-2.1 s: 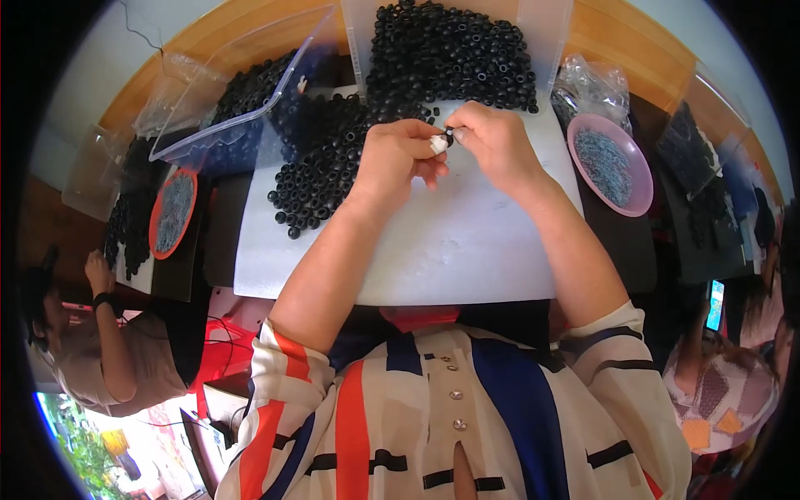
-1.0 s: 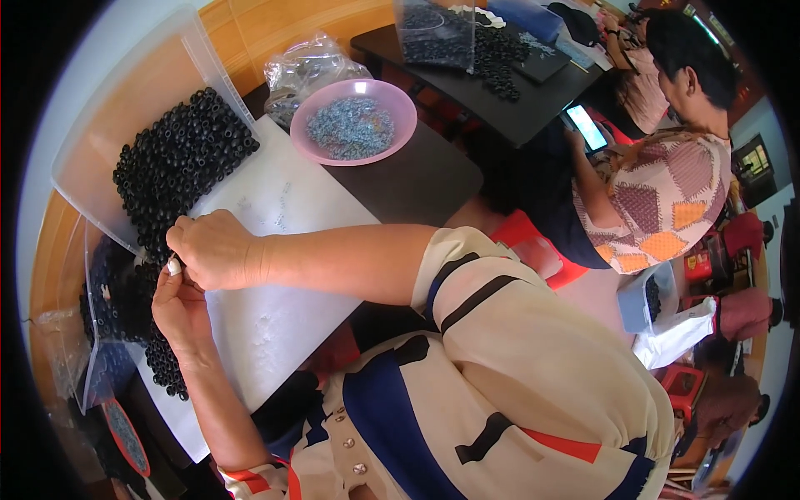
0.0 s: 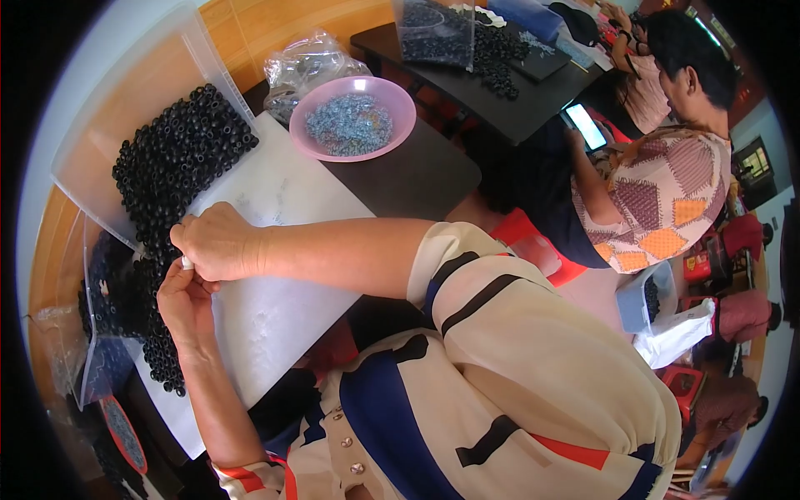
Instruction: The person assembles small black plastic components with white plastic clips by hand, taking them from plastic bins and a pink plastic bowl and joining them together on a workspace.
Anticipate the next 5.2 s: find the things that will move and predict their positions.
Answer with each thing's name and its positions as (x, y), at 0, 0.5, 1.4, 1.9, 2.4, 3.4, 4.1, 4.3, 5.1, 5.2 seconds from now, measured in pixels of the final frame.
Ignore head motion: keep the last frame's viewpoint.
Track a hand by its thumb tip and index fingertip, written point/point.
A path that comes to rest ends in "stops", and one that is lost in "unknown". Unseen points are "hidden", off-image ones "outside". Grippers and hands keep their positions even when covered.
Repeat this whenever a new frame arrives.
black plastic ring: hidden hidden (191, 239) (156, 252) hidden hidden hidden hidden hidden hidden
left hand: (185, 263)/(195, 251) (193, 254)/(209, 243) (182, 248)/(190, 243) (149, 263)/(157, 254) (73, 284)/(63, 275) (224, 303)/(214, 279) (191, 296)/(188, 279) (180, 278)/(177, 265) (204, 209)/(204, 205) (205, 209)/(203, 206)
right hand: (196, 263)/(193, 245) (196, 256)/(197, 240) (198, 252)/(181, 237) (194, 239)/(180, 212) (190, 172)/(189, 154) (222, 224)/(220, 222) (231, 265)/(231, 270) (239, 267)/(239, 271) (240, 277)/(241, 278) (237, 278)/(241, 279)

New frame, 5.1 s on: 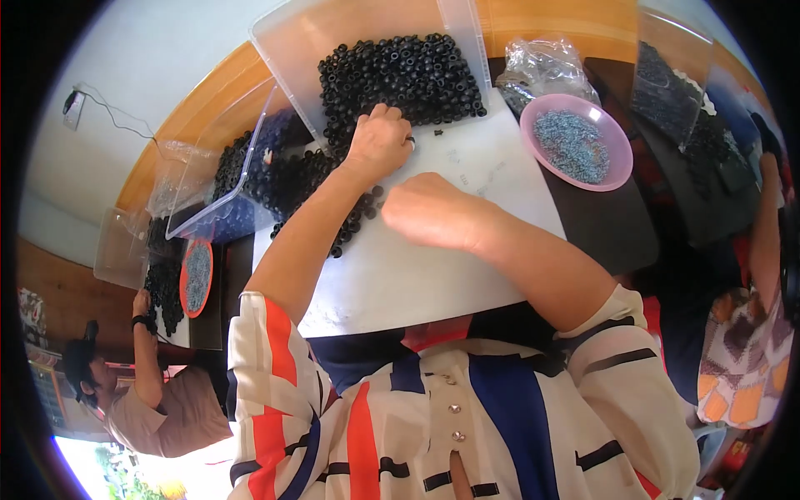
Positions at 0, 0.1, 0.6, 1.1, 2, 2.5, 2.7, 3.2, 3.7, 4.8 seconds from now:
black plastic ring: (410, 140) (409, 139) (401, 157) (392, 166) (382, 169) (354, 158) (348, 155) (340, 134) (355, 138) (384, 137)
left hand: (402, 144)/(403, 140) (403, 144)/(401, 140) (395, 159)/(400, 161) (388, 169)/(400, 168) (382, 167)/(392, 168) (357, 157)/(365, 153) (350, 157)/(356, 150) (324, 142)/(339, 133) (344, 152)/(358, 139) (381, 145)/(394, 137)
right hand: (416, 222)/(417, 223) (413, 221)/(416, 223) (405, 135)/(410, 132) (399, 153)/(401, 151) (394, 177)/(398, 164) (402, 215)/(398, 212) (394, 217)/(393, 215) (366, 192)/(362, 182) (358, 200)/(370, 194) (407, 136)/(408, 132)

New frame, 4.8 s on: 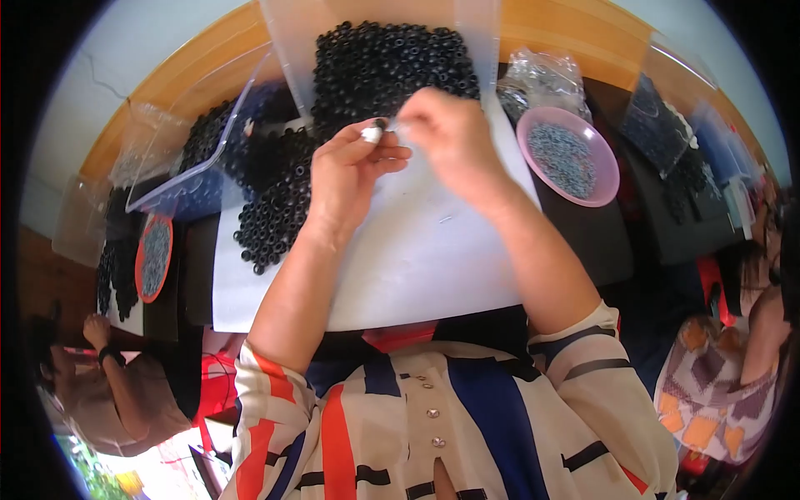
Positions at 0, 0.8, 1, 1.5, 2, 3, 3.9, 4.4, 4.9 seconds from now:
black plastic ring: (380, 124) (397, 134) (399, 134) (398, 136) (396, 136) (396, 139) (398, 141) (395, 143) (402, 148)
left hand: (372, 132)/(386, 125) (388, 140)/(398, 132) (393, 142)/(403, 134) (390, 139)/(401, 135) (391, 140)/(397, 134) (392, 144)/(395, 138) (396, 146)/(395, 143) (387, 146)/(392, 143) (392, 149)/(403, 160)
right hand: (404, 126)/(405, 122) (406, 123)/(406, 125) (407, 123)/(404, 125) (410, 116)/(403, 118) (404, 125)/(402, 127) (405, 127)/(409, 131) (408, 126)/(414, 126) (402, 153)/(411, 143) (400, 149)/(410, 138)

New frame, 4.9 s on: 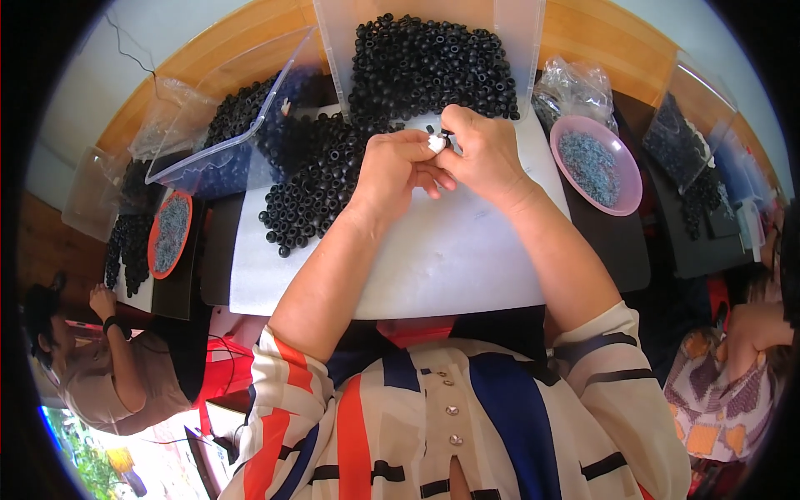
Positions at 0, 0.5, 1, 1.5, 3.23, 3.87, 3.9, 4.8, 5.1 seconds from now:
black plastic ring: (445, 141) (445, 142) (446, 143) (434, 189) (428, 187) (429, 186) (429, 186) (433, 192) (435, 191)
left hand: (436, 141)/(445, 154) (432, 142)/(441, 153) (432, 141)/(440, 152) (401, 161)/(402, 166) (424, 178)/(424, 181) (423, 179)/(422, 180) stops
right hand: (443, 142)/(455, 132) (434, 146)/(451, 143) (435, 147)/(449, 145) (442, 211)/(448, 192) (442, 193)/(444, 183) (446, 182)/(440, 181) (446, 182)/(440, 181) (446, 189)/(443, 186) (448, 188)/(446, 185)

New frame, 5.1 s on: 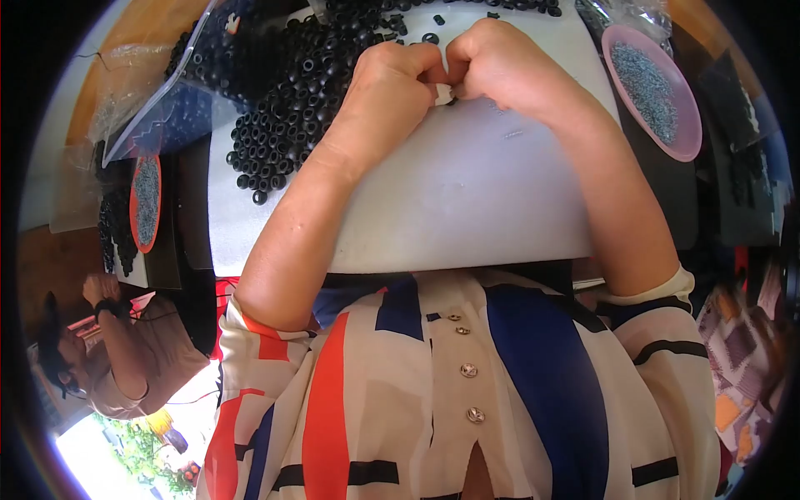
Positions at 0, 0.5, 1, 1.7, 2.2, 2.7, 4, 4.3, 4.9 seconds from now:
black plastic ring: (451, 100) (455, 96) (473, 96) (500, 96) (500, 102) hidden hidden hidden hidden
left hand: (429, 90)/(437, 89) (440, 97)/(440, 96) (432, 92)/(446, 90) (468, 104)/(490, 90) (475, 105)/(504, 96) unknown
right hand: (470, 96)/(466, 92) (476, 93)/(469, 93) (470, 87)/(459, 82) (476, 6)/(477, 8) outside outside (443, 12)/(425, 10) (448, 5)/(444, 4) outside

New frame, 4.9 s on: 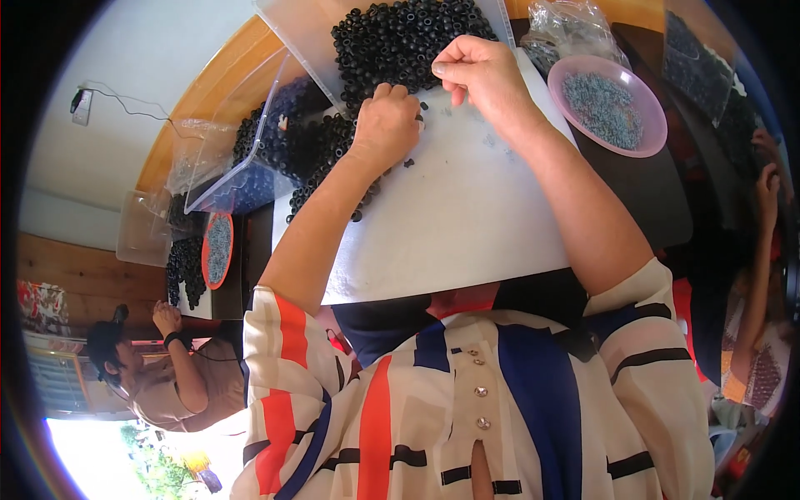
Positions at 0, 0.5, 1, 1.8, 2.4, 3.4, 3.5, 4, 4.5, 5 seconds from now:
black plastic ring: (419, 117) (432, 165) (430, 166) (427, 168) (429, 166) (419, 122) (417, 123) (412, 125) (412, 126) (367, 115)
left hand: (414, 125)/(411, 117) (418, 168)/(430, 157) (439, 137)/(446, 135) (404, 103)/(417, 106) (415, 174)/(422, 164) (410, 125)/(421, 128) (408, 126)/(421, 128) (406, 130)/(419, 129) (403, 131)/(418, 128) (364, 118)/(373, 115)
right hand: (435, 69)/(440, 75) (450, 57)/(449, 60) (444, 61)/(448, 64) (417, 95)/(408, 96) (426, 94)/(426, 97) (427, 110)/(432, 111) (426, 112)/(431, 112) (423, 120)/(428, 121) (421, 133)/(419, 119) (420, 148)/(416, 147)

